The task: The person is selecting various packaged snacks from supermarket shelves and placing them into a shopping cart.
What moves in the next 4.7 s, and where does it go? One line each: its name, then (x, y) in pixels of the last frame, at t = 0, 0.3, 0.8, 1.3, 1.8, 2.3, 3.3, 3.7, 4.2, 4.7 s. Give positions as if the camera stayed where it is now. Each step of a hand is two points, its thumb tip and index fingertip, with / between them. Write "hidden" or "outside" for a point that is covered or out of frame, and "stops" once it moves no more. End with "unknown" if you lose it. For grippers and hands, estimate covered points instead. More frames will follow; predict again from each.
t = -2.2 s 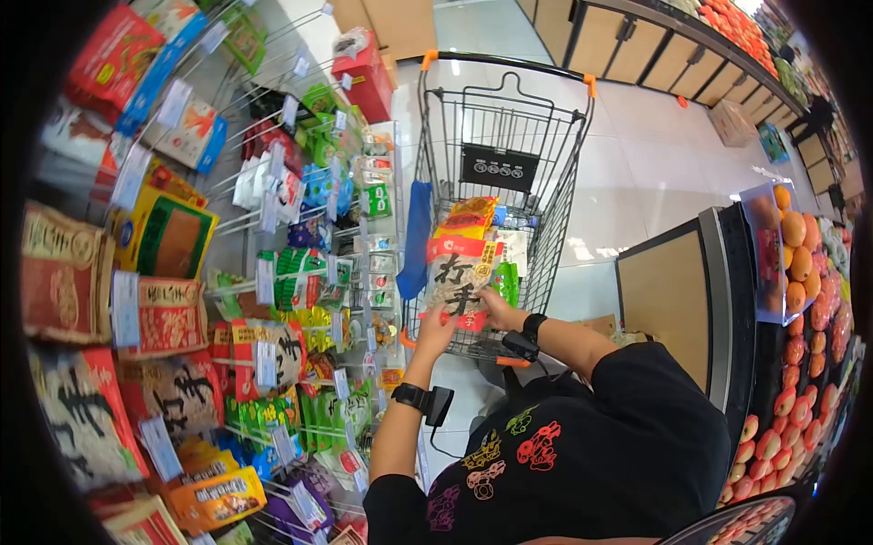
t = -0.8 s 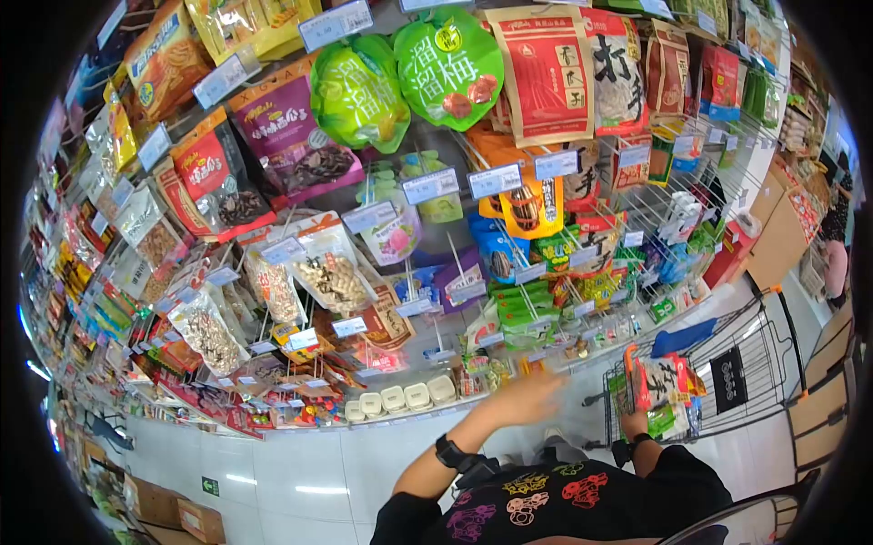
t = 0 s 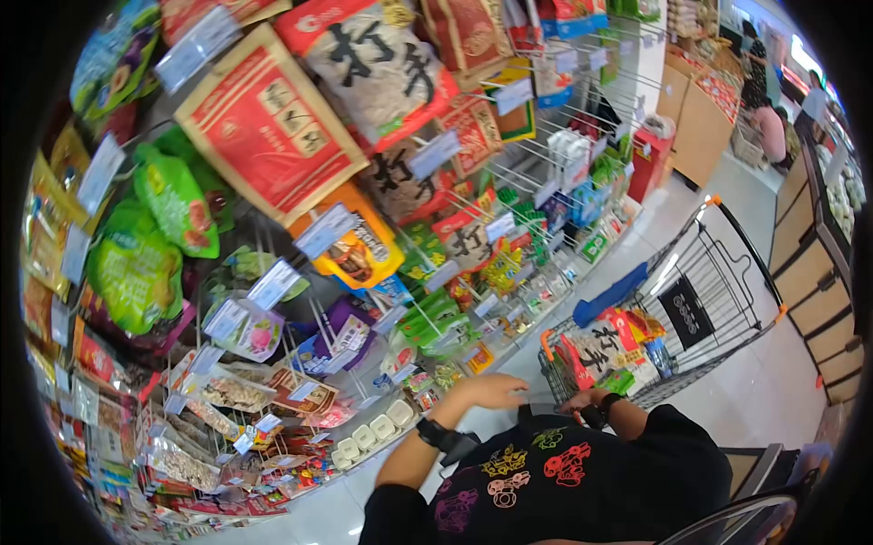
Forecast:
black wire shopping cart with orange corners: (662, 313) (671, 305) (667, 301) (660, 314) (647, 340) (646, 353) (663, 317) (679, 318) stops
left hand: (521, 401)/(524, 387) (586, 340)/(596, 300) (649, 366)/(693, 421) outside unknown
right hand: (561, 412)/(571, 418) (567, 405)/(576, 411) (571, 406)/(572, 409) (569, 405)/(567, 405) (566, 405)/(577, 408) (555, 419)/(563, 416) (560, 338)/(562, 336) (487, 220)/(480, 220) (411, 165)/(412, 156) (421, 164)/(422, 167)

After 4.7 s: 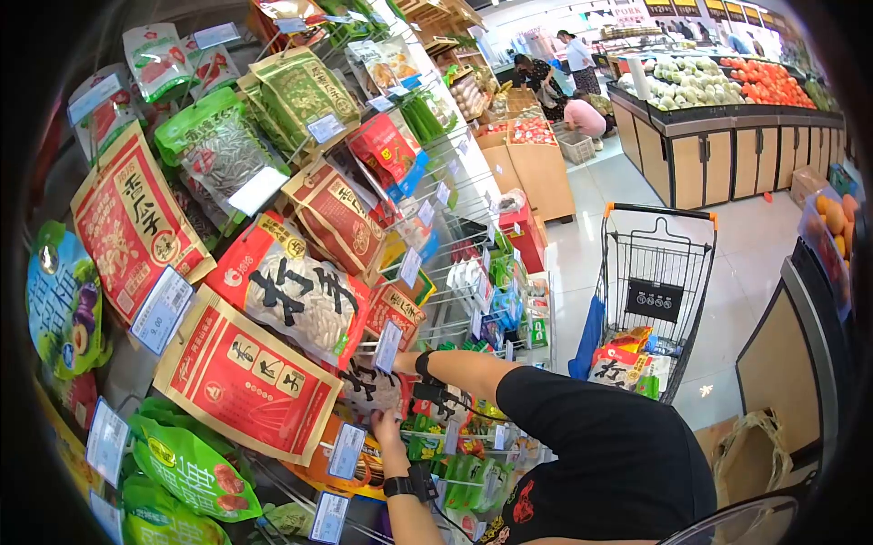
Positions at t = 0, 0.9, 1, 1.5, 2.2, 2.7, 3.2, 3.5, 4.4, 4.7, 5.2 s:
red and clear sunflower seed bag: (371, 386) (410, 375) (412, 375) (449, 368) (590, 373) (622, 394) (614, 394) (611, 392) (612, 393) (620, 376) (625, 348)
left hand: (389, 410)/(381, 407) (426, 385)/(434, 383) (433, 386)/(439, 382) (463, 394)/(476, 381) (578, 396)/(580, 390) (609, 407)/(605, 408) (612, 417)/(599, 413) (607, 411)/(598, 411) (606, 414)/(598, 416) (618, 397)/(603, 391) (611, 370)/(602, 367)
right hand: (374, 363)/(374, 366) (396, 347)/(396, 357) (403, 348)/(405, 358) (455, 334)/(462, 337) (612, 366)/(615, 372) (638, 391)/(639, 399) (633, 392)/(621, 404) (630, 391)/(619, 404) (633, 394)/(624, 403) (647, 382)/(638, 390) (647, 358)/(645, 369)

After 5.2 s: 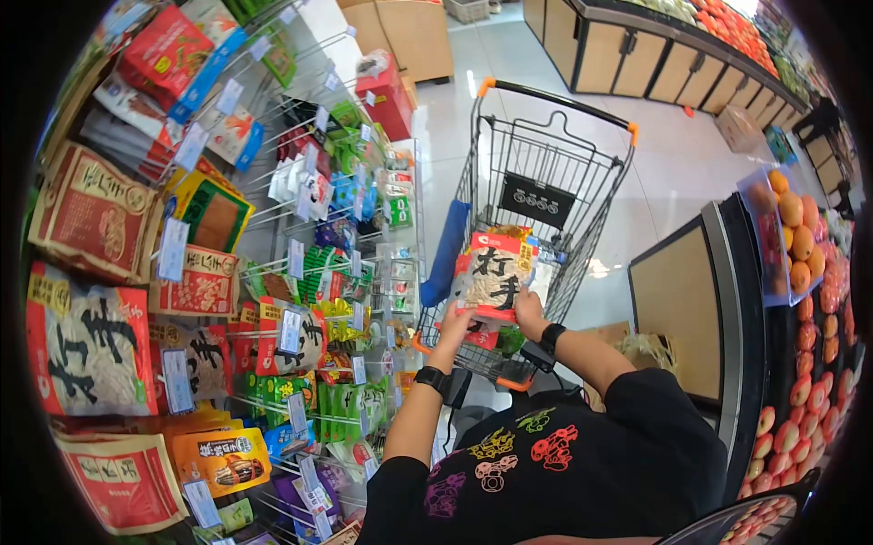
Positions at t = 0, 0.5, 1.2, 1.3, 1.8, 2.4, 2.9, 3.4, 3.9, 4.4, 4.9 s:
red and clear sunflower seed bag: (495, 275) (487, 288) (484, 295) (485, 297) (492, 263) (442, 390) (418, 413) (364, 411) (372, 389) (402, 357) (422, 353)
left hand: (475, 309)/(465, 298) (458, 319)/(459, 316) (450, 327)/(449, 323) (451, 328)/(450, 326) (455, 319)/(448, 314) (440, 491)/(447, 492) (355, 488)/(320, 472) (323, 421)/(332, 393) (332, 407)/(341, 384) (324, 405)/(328, 376) (328, 388)/(331, 383)
right hand: (523, 287)/(521, 297) (506, 301)/(516, 307) (499, 314)/(505, 315) (502, 315)/(507, 315) (526, 299)/(525, 287) (475, 381)/(418, 386) (405, 446)/(367, 453) (405, 432)/(371, 411) (446, 425)/(417, 380) (442, 416)/(439, 354) (445, 416)/(439, 367)

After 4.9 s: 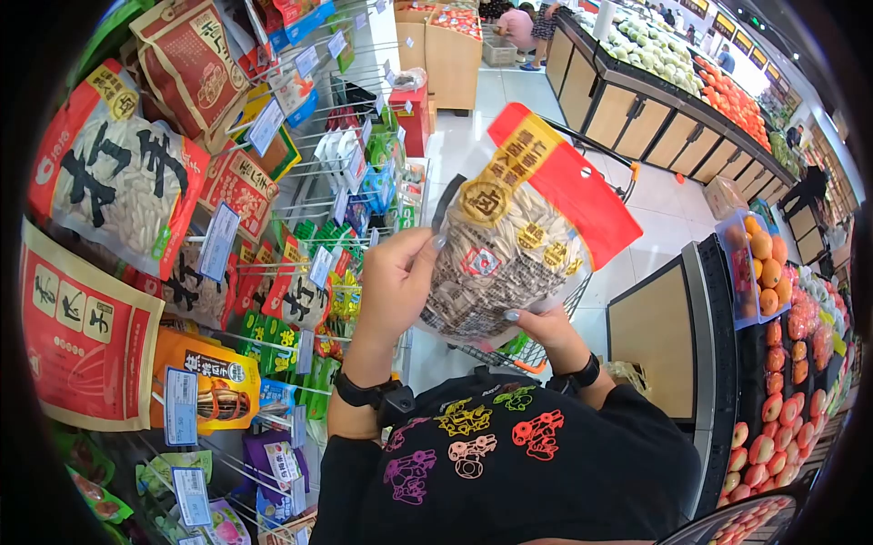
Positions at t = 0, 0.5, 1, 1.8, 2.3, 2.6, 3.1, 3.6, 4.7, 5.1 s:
red and clear sunflower seed bag: (534, 265) (534, 265) (534, 265) (534, 265) (534, 265) (534, 265) (534, 265) (534, 265) (536, 237) (526, 264)
red and clear sunflower seed bag: (516, 232) (517, 235) (509, 254) (519, 257) (524, 263) (538, 307) (527, 290) (505, 297) (520, 297) (520, 297)
left hand: (438, 241)/(434, 246) (433, 223)/(414, 201) (426, 224)/(422, 231) (440, 223)/(436, 229) (454, 236)/(456, 241) (505, 297)/(517, 299) (496, 295)/(509, 303) (489, 311)/(477, 303) (472, 314)/(466, 299) (472, 316)/(462, 308)
right hand: (509, 313)/(506, 271) (509, 299)/(506, 263) (509, 347)/(488, 311) (508, 358)/(494, 316) (535, 341)/(521, 287) (581, 295)/(527, 256) (547, 296)/(526, 293) (520, 297)/(513, 298) (511, 325)/(509, 322) (510, 351)/(509, 351)

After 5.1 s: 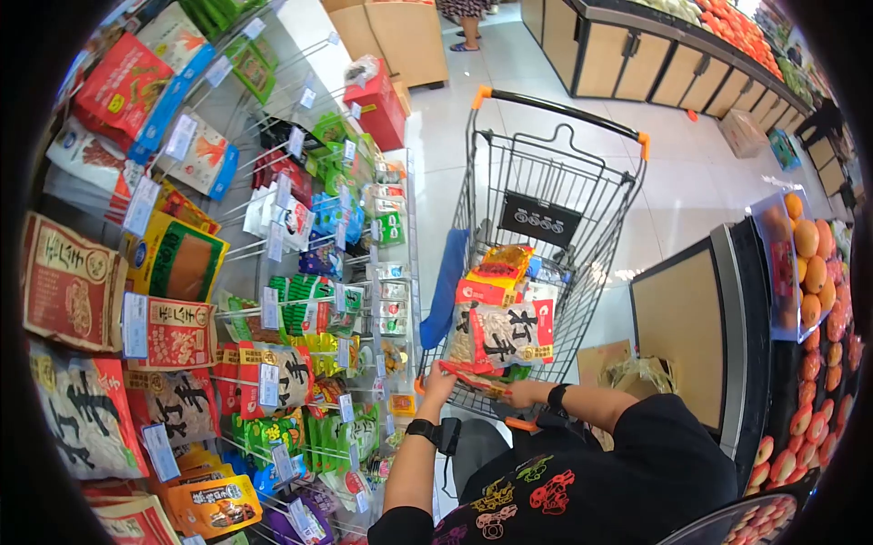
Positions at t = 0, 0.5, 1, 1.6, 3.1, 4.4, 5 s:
red and clear sunflower seed bag: (475, 380) (483, 387) (481, 391) (469, 420) hidden outside hidden
red and clear sunflower seed bag: (175, 405) (175, 405) (175, 405) (175, 405) (199, 401) (237, 451) (330, 440)
left hand: (455, 372)/(445, 363) (469, 392)/(464, 378) (468, 397)/(464, 382) (451, 423)/(446, 405) (190, 434)/(179, 437) (239, 521)/(201, 487) (315, 524)/(262, 476)
right hand: (503, 403)/(505, 398) (514, 402)/(517, 395) (517, 401)/(523, 397) (501, 411)/(511, 398) (177, 409)/(179, 402) (203, 451)/(200, 423) (323, 457)/(319, 457)

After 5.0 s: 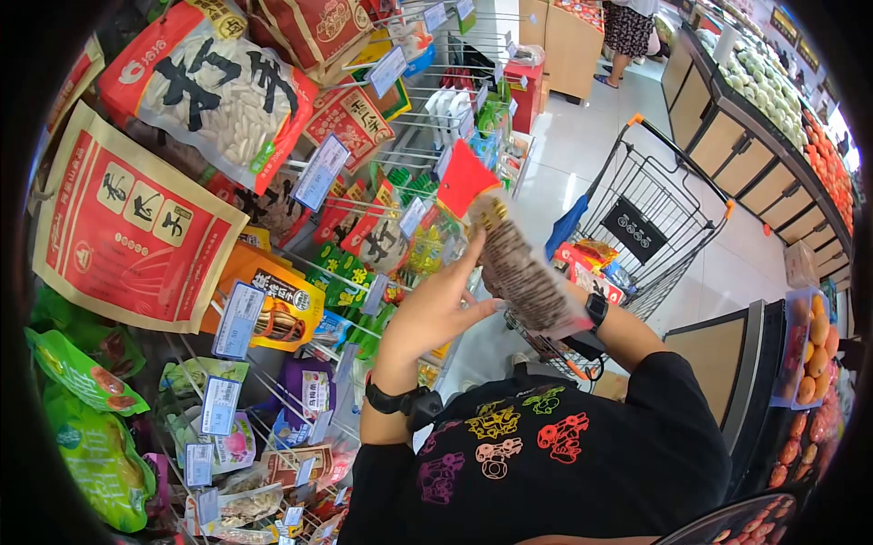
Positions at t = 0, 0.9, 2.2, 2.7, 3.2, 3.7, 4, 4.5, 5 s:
red and clear sunflower seed bag: (516, 248) (526, 257) (573, 220) (581, 243) (585, 258) (591, 254) (592, 250) (595, 252) (582, 231)
left hand: (493, 300)/(471, 229) (459, 209)/(480, 203) (490, 312)/(498, 254) (480, 428)/(516, 423) outside outside outside (538, 534)/(612, 544) (532, 269)/(531, 254)
right hand: (508, 256)/(489, 263) (575, 263)/(534, 249) (554, 330)/(545, 269) (533, 324)/(535, 263) (542, 328)/(547, 262) (547, 327)/(553, 262) (551, 328)/(554, 264) (554, 327)/(556, 268) (578, 301)/(576, 268)

